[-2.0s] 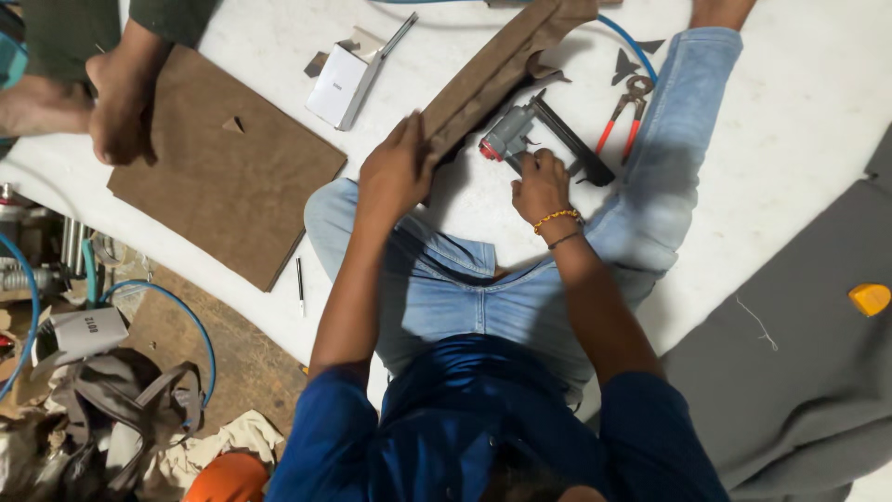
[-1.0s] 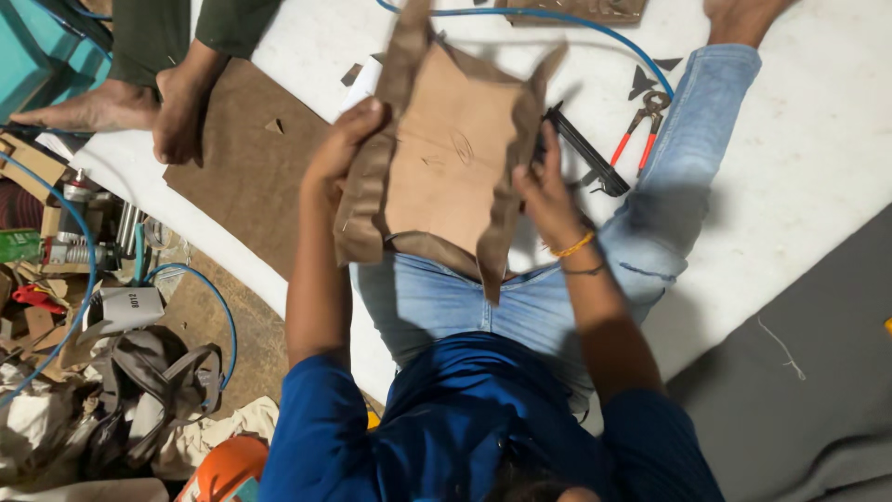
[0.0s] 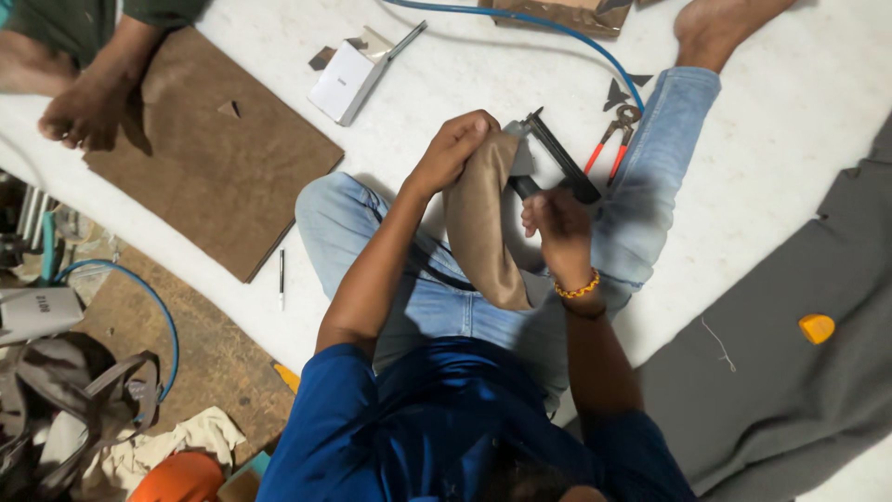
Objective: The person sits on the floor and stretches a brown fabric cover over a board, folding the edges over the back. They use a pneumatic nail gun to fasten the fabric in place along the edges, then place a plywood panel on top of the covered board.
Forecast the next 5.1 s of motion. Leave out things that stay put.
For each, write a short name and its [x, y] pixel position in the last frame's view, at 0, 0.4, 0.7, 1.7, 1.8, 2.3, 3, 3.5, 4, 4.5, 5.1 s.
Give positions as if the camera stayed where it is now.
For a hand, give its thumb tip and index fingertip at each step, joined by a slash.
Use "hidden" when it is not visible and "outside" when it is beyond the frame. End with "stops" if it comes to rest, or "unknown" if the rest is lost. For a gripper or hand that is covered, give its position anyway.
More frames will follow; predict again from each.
board covered in brown fabric: [485, 220] [493, 239] [494, 245] [480, 233] [469, 232] [452, 130] [420, 118] [415, 99] [422, 100] [409, 102] [394, 110]
left hand: [484, 122]/[495, 139] [513, 196]/[518, 194] [523, 235]/[525, 231] [484, 254]/[495, 174] [466, 242]/[487, 162] [447, 124]/[501, 60] [399, 117]/[449, 67] [378, 90]/[440, 47] [394, 98]/[449, 45] [450, 83]/[438, 61] [455, 81]/[434, 69]
right hand: [532, 203]/[529, 205] [530, 202]/[547, 199] [524, 255]/[550, 256] [499, 215]/[500, 219] [493, 201]/[496, 208] [476, 112]/[477, 118] [412, 99]/[407, 106] [414, 86]/[411, 102] [428, 88]/[427, 106] [447, 94]/[441, 85] [491, 180]/[519, 157]

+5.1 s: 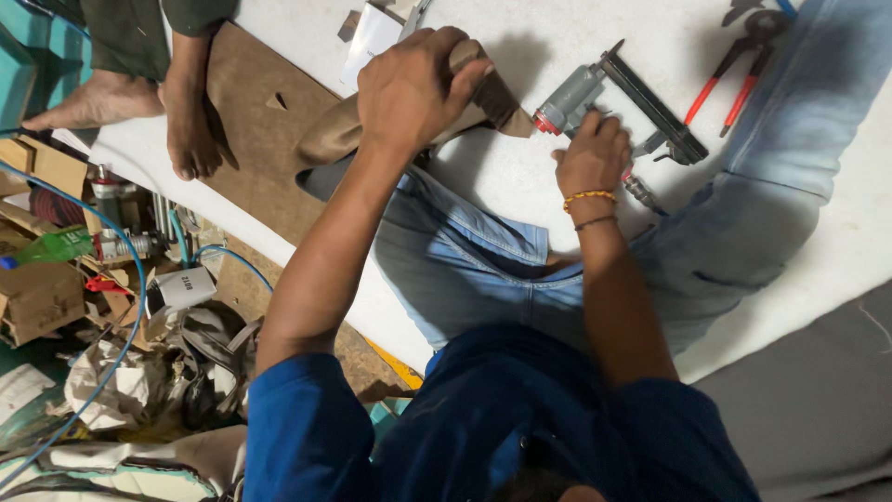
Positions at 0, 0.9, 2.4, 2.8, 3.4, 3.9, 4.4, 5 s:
board covered in brown fabric: [418, 114] [382, 116] [430, 122] [459, 134] [516, 174] [499, 173] [490, 193] [486, 193]
grey and red pneumatic nail gun: [610, 114] [526, 132] [589, 124] [614, 148] stops
left hand: [487, 67]/[461, 51] [471, 67]/[447, 47] [472, 27]/[458, 27] [486, 133]/[468, 16] [521, 180]/[514, 90] [486, 79]/[510, 46] [552, 152]/[562, 76] [530, 181]/[533, 97]
right hand: [559, 148]/[594, 118] [508, 168]/[533, 155] [560, 147]/[559, 135] [525, 128]/[508, 142] [588, 107]/[560, 96] [585, 92]/[556, 87] [578, 97]/[555, 79] [559, 92]/[536, 84]

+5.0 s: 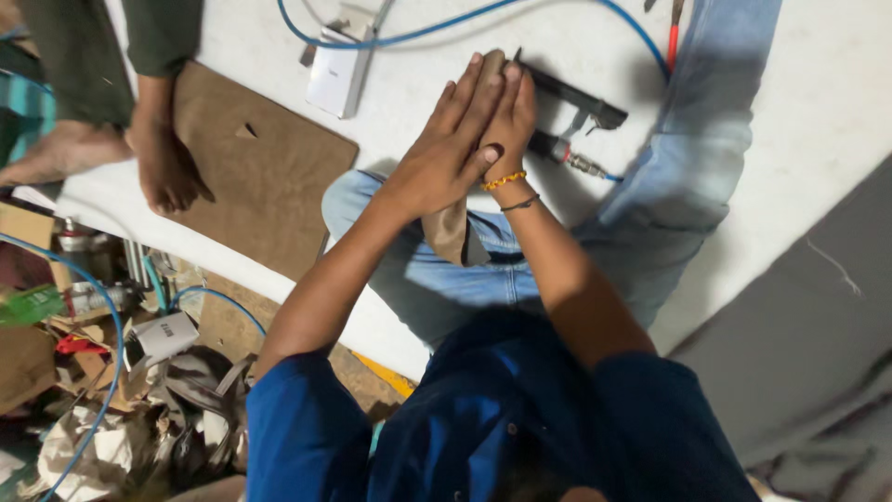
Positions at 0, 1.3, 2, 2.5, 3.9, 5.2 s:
board covered in brown fabric: [460, 174] [451, 141] [454, 136] [448, 131] [440, 137] [443, 145]
grey and red pneumatic nail gun: [560, 112] [560, 112] [555, 109] [544, 79] [493, 106] [541, 108]
left hand: [498, 153]/[489, 73] [452, 128]/[459, 65] [429, 132]/[444, 61] [425, 134]/[438, 60] [416, 127]/[434, 69] [440, 181]/[416, 87]
right hand: [511, 72]/[491, 71] [459, 92]/[470, 58] [521, 154]/[529, 129] [543, 119]/[556, 88] [513, 137]/[526, 95] [457, 115]/[456, 133]

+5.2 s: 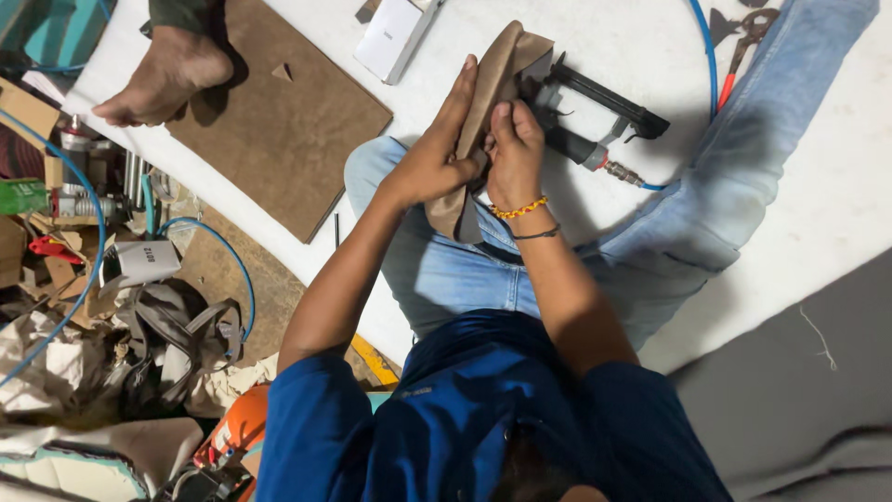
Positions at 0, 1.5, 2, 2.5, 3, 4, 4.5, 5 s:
board covered in brown fabric: [481, 128] [471, 113] [470, 122] [471, 110] [472, 113] [510, 127] [529, 99] [544, 54]
grey and red pneumatic nail gun: [585, 114] [554, 104] [519, 115] [517, 134] [568, 84] [601, 119] stops
left hand: [470, 163]/[471, 62] [457, 137]/[467, 78] [447, 134]/[457, 93] [449, 138]/[465, 111] [464, 162]/[474, 96] [512, 227]/[459, 144] [523, 176]/[506, 101] [534, 112]/[527, 24]
right hand: [502, 102]/[496, 120] [552, 143]/[562, 111] [527, 149]/[535, 127] [528, 170]/[538, 142] [577, 129]/[595, 100] [500, 237]/[521, 223] [554, 184]/[560, 161] [545, 106]/[548, 102]

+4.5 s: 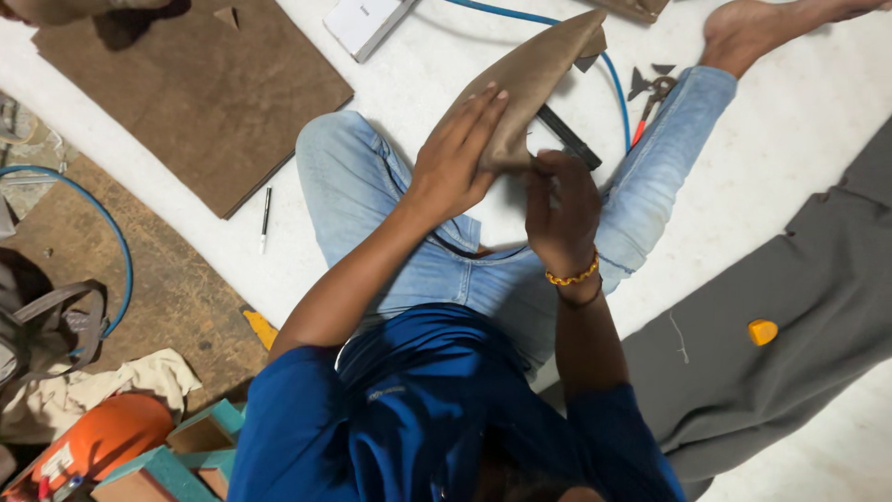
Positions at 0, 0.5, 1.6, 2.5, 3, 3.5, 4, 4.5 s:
board covered in brown fabric: [519, 95] [547, 54] [460, 147] [452, 140] [461, 129] [470, 133] [476, 133] [505, 141]
left hand: [495, 167]/[500, 91] [514, 111]/[530, 27] [478, 230]/[450, 149] [465, 72]/[437, 54] [471, 37]/[458, 42] [498, 15]/[463, 21] [483, 17]/[478, 54] [566, 88]/[550, 102]
right hand: [529, 176]/[540, 154] [552, 96]/[557, 92] [489, 228]/[516, 198] [483, 32]/[456, 55] [496, 28]/[463, 47] [506, 26]/[483, 41] [513, 35]/[491, 50] [579, 101]/[581, 83]

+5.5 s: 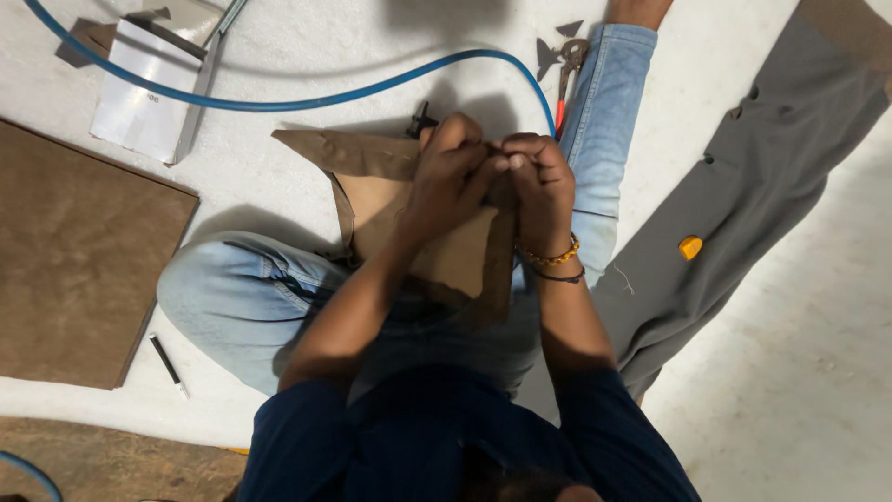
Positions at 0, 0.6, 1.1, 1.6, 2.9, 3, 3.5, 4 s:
board covered in brown fabric: [425, 220] [423, 219] [426, 218] [412, 235] [431, 228] stops
grey and red pneumatic nail gun: [424, 123] [424, 123] [424, 123] [498, 156] [632, 290] [633, 289] [624, 283] [609, 276]
left hand: [504, 165]/[488, 163] [509, 159]/[486, 157] [487, 150]/[478, 151] [459, 154]/[462, 148] [551, 220]/[544, 218] [553, 223]/[543, 220] [555, 221]/[551, 214] [551, 216]/[536, 215]
right hand: [514, 157]/[507, 149] [493, 187]/[530, 137] [554, 162]/[552, 155] [419, 128]/[418, 119] [635, 317]/[646, 283] [637, 309]/[645, 278] [635, 303]/[640, 271] [621, 305]/[639, 270]

